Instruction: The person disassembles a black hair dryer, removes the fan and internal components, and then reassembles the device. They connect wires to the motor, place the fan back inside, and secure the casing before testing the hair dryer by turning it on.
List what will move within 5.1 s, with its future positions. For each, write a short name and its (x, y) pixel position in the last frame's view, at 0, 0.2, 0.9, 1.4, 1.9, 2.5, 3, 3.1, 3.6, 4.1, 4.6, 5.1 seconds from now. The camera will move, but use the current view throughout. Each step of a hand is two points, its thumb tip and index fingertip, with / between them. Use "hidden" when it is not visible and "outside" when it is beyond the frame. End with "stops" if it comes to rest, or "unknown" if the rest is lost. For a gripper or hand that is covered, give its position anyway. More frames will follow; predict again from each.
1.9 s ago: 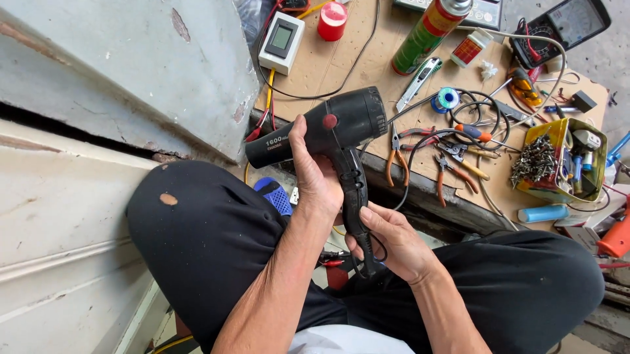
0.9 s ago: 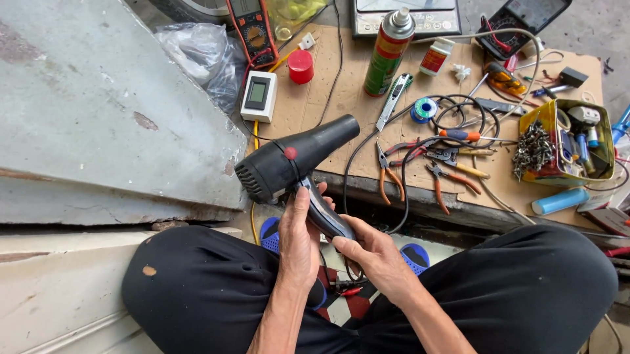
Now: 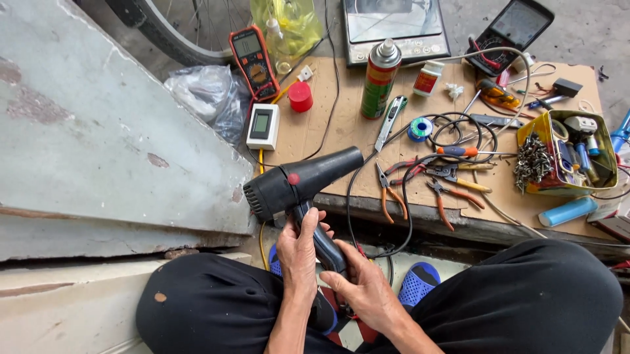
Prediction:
black hair dryer: (298, 189) (301, 187) (314, 180) (307, 179) (315, 164) (315, 163) (316, 162) (316, 160) (317, 159) (319, 159) (334, 144) (363, 156)
left hand: (313, 210)/(318, 213) (313, 212)/(322, 212) (326, 212)/(322, 208) (321, 208)/(308, 197) (333, 184)/(300, 179) (337, 161)/(289, 150) (339, 160)/(292, 150) (334, 160)/(293, 152) (333, 163)/(293, 150) (338, 163)/(297, 149) (359, 164)/(317, 142) (321, 166)/(357, 180)
right hand: (322, 274)/(324, 243) (320, 275)/(324, 242) (347, 187)/(349, 164) (335, 176)/(330, 170) (338, 162)/(333, 162) (336, 163)/(331, 158) (340, 161)/(334, 157) (341, 160)/(332, 163) (344, 160)/(335, 162) (347, 159)/(337, 161) (323, 156)/(346, 118) (354, 161)/(373, 120)

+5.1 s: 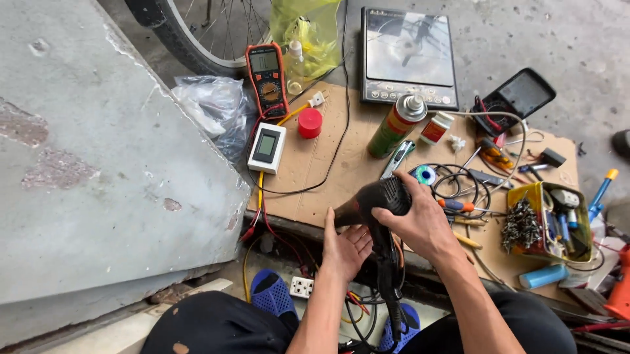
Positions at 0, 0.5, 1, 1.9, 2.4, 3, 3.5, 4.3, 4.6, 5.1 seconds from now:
black hair dryer: (376, 205) (387, 227) (381, 246) (366, 243) (366, 243) (365, 244) (361, 240) (347, 188) (351, 187) (360, 191)
left hand: (330, 206)/(360, 221) (375, 200)/(372, 199) (373, 237)/(367, 218) (363, 222)/(360, 220) (365, 221)/(358, 219) (360, 227)/(358, 224) (357, 213)/(376, 223) (364, 213)/(360, 214) (366, 197)/(342, 165) (388, 204)/(346, 167)
right hand: (375, 215)/(395, 173) (420, 223)/(429, 202) (412, 250)/(410, 220) (390, 234)/(394, 217) (393, 227)/(393, 223) (390, 225)/(391, 222) (368, 229)/(398, 204) (331, 196)/(364, 167) (332, 196)/(366, 167) (345, 20)/outside

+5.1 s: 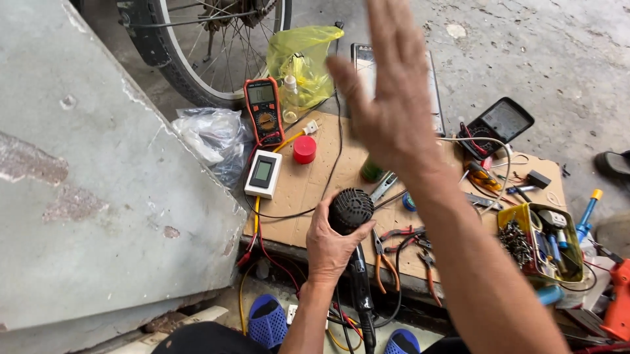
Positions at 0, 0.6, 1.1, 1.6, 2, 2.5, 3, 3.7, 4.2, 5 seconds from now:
black hair dryer: (350, 214) (340, 227) (368, 228) (381, 257) (371, 265) (362, 262) (350, 258) (340, 252) (338, 254) (338, 218)
left hand: (377, 226)/(337, 191) (370, 226)/(331, 197) (340, 259)/(324, 248) (406, 328)/(396, 330) (403, 338)/(391, 340) (396, 334)/(388, 342) (379, 324)/(369, 340) (360, 320)/(347, 308) (365, 321)/(348, 305) (367, 244)/(351, 239)
right hand: (327, 65)/outside (313, 148)/(330, 117) (370, 213)/(384, 199) (411, 249)/(407, 227) (424, 249)/(397, 238) (420, 239)/(384, 232) (403, 250)/(371, 247) (329, 294)/(347, 298) (343, 303)/(349, 300) (346, 260)/(357, 235)

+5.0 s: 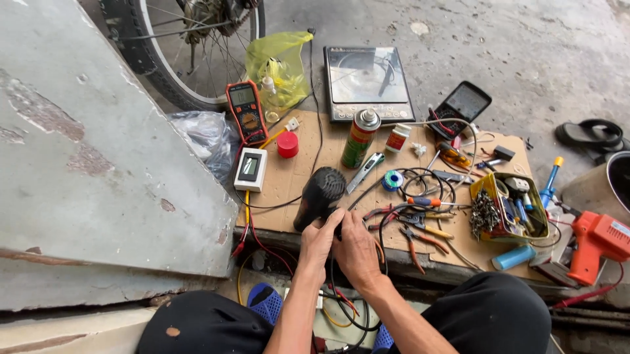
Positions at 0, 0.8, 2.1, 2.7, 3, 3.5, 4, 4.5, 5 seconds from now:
black hair dryer: (321, 197) (328, 199) (321, 203) (319, 212) (310, 216) (311, 216) (303, 223) (311, 217) (306, 215)
orange-handled needle-nose pliers: (379, 250) (379, 250) (379, 250) (379, 250) (379, 250) (379, 250) (379, 250) (379, 250) (364, 233)
left hand: (345, 211)/(333, 213) (337, 214)/(341, 216) (337, 217)/(331, 227) (368, 260)/(364, 281) (360, 261)/(357, 286) (353, 252)/(350, 277) (336, 245)/(351, 255) (355, 256)/(352, 262) (348, 259)/(338, 267)
right hand: (332, 236)/(340, 212) (303, 95)/(319, 47) (338, 285)/(352, 287) (339, 307)/(345, 315) (361, 300)/(351, 298) (372, 289)/(368, 300) (355, 293)/(360, 270) (342, 294)/(347, 274) (363, 245)/(374, 239)

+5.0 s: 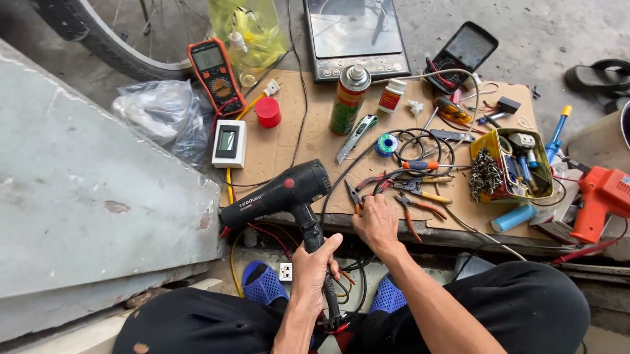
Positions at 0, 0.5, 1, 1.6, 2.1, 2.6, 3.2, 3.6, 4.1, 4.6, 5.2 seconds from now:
black hair dryer: (291, 192) (333, 184) (337, 187) (330, 185) (337, 192) (331, 187) (329, 183) (324, 182) (329, 175) (320, 166) (317, 168)
orange-handled needle-nose pliers: (357, 205) (404, 222) (426, 225) (387, 241) (403, 233) (433, 189) (383, 190) (389, 195) hidden hidden hidden
left hand: (340, 237)/(330, 245) (359, 253)/(341, 263) (359, 266)/(339, 274) (356, 258)/(350, 258) (354, 270)/(352, 265) (364, 262)/(355, 258) (361, 261)/(359, 256) (357, 253)/(352, 249) (345, 253)/(341, 249) (328, 202)/(342, 223) (326, 200)/(343, 212)
right hand: (357, 215)/(368, 208) (384, 236)/(375, 225) (405, 233)/(395, 236) (391, 252)/(390, 232) (390, 241)/(396, 231) (418, 209)/(437, 161) (378, 208)/(388, 178) (383, 204)/(382, 193) (360, 176)/(365, 133) (310, 177)/(320, 135) (315, 177)/(341, 129)

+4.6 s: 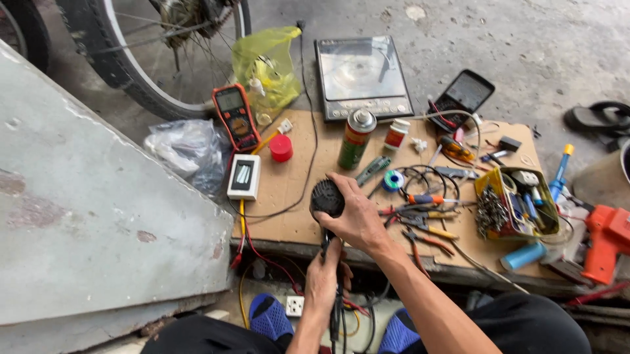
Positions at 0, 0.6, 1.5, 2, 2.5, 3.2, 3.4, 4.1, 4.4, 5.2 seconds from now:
black hair dryer: (328, 204) (325, 205) (371, 229) (366, 232) (353, 241) (357, 236) (357, 237) (348, 238) (345, 240) (328, 244)
left hand: (336, 239)/(349, 260) (334, 236)/(350, 248) (374, 261)/(354, 190) (377, 262)/(349, 207) (369, 265)/(336, 223) (371, 258)/(336, 218) (372, 260)/(339, 219) (384, 253)/(345, 204) (373, 250)/(337, 208) (344, 270)/(353, 258)
right hand: (319, 214)/(329, 174) (323, 215)/(348, 169) (385, 305)/(377, 300) (376, 282)/(383, 240) (365, 279)/(372, 261) (371, 270)/(375, 243) (369, 283)/(377, 243) (378, 292)/(387, 282) (380, 292)/(387, 278) (352, 305)/(362, 314)

